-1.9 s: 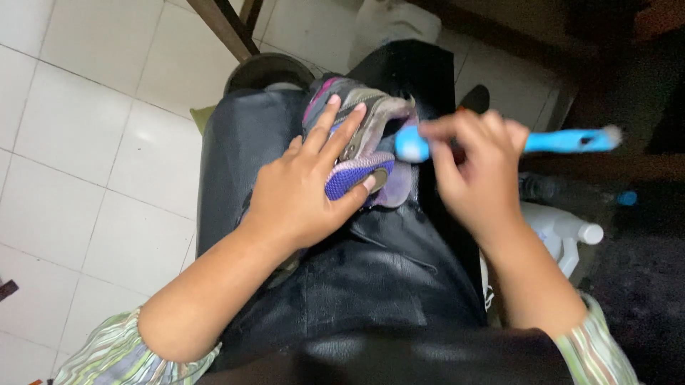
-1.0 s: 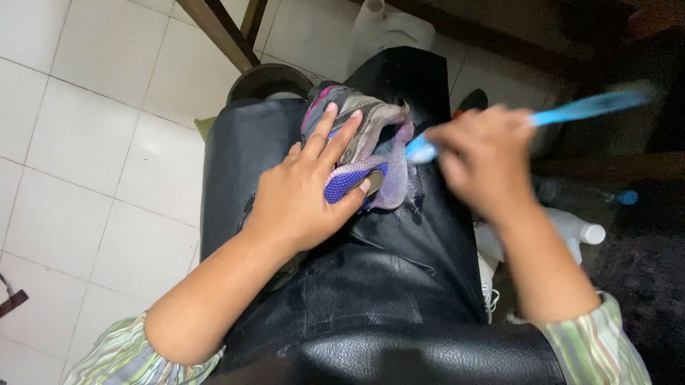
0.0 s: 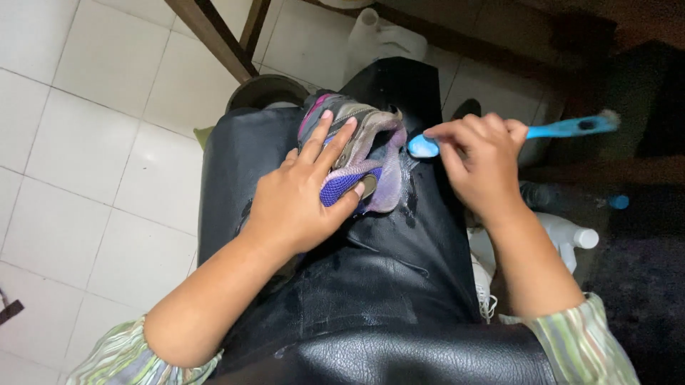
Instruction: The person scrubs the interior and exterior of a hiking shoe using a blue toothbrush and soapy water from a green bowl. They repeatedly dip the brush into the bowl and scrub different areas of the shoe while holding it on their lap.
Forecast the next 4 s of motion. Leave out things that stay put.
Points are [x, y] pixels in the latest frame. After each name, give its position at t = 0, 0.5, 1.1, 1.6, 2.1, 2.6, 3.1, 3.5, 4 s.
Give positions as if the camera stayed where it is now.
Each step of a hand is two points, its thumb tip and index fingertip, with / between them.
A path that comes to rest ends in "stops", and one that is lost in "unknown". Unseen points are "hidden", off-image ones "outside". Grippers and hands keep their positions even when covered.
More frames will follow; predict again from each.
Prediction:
purple and gray hiking shoe: [334, 182] [334, 181] [331, 181] [323, 190] [320, 191] [317, 198] stops
blue long-handled brush: [514, 134] [462, 164] [460, 169] [500, 156] [470, 145] [461, 171] [511, 138] [473, 170] [496, 133]
left hand: [360, 188]/[351, 123] [362, 188]/[351, 122] [359, 186]/[349, 122] [329, 171]/[334, 115] [308, 171]/[334, 124] [304, 172]/[337, 142] [299, 162]/[337, 133] [308, 174]/[323, 167] [311, 174]/[324, 166]
right hand: [442, 140]/[427, 141] [411, 187]/[394, 182] [416, 195]/[395, 191] [444, 181]/[421, 180] [420, 166]/[403, 165] [417, 192]/[398, 192] [453, 150]/[430, 145] [430, 189]/[405, 193] [436, 143]/[419, 142]

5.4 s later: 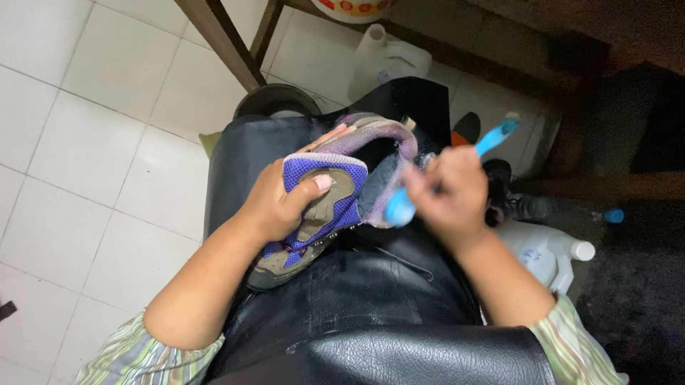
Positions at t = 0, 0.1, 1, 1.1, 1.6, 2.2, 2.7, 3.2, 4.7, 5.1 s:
purple and gray hiking shoe: [329, 203] [328, 202] [326, 206] [324, 207] [326, 205] [321, 200] [318, 199] [319, 198] outside hidden
blue long-handled brush: [455, 166] [478, 147] [495, 156] [479, 172] [490, 162] [442, 173] [473, 168] [494, 145] outside outside
left hand: [327, 181]/[351, 136] [326, 180]/[352, 138] [341, 176]/[340, 169] [319, 171]/[348, 146] [331, 165]/[331, 174] [324, 161]/[323, 177] [325, 161]/[324, 173] [321, 157]/[323, 169] unknown
right hand: [407, 170]/[428, 191] [432, 137]/[452, 161] [443, 133]/[457, 156] [432, 151]/[441, 184] [436, 139]/[450, 163] [390, 174]/[411, 195] [430, 148]/[438, 176] [437, 126]/[452, 147] outside outside

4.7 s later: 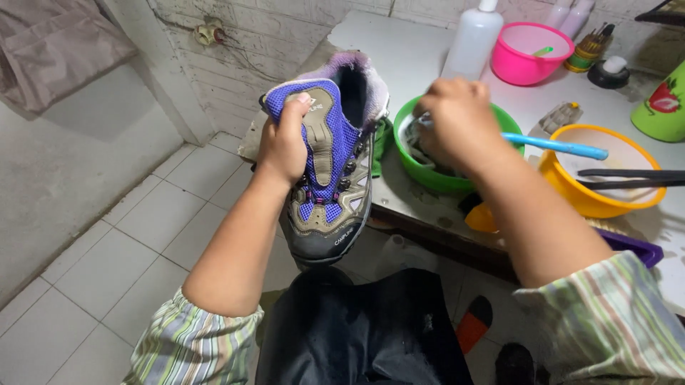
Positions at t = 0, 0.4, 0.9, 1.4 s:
purple and gray hiking shoe: [327, 158] [313, 145] stops
left hand: [308, 93]/[310, 98] [296, 86]/[288, 97] [276, 89]/[241, 66] [296, 120]/[282, 99]
right hand: [427, 133]/[424, 121] [373, 161]/[367, 157] [375, 173]/[370, 171] [376, 177]/[371, 175]

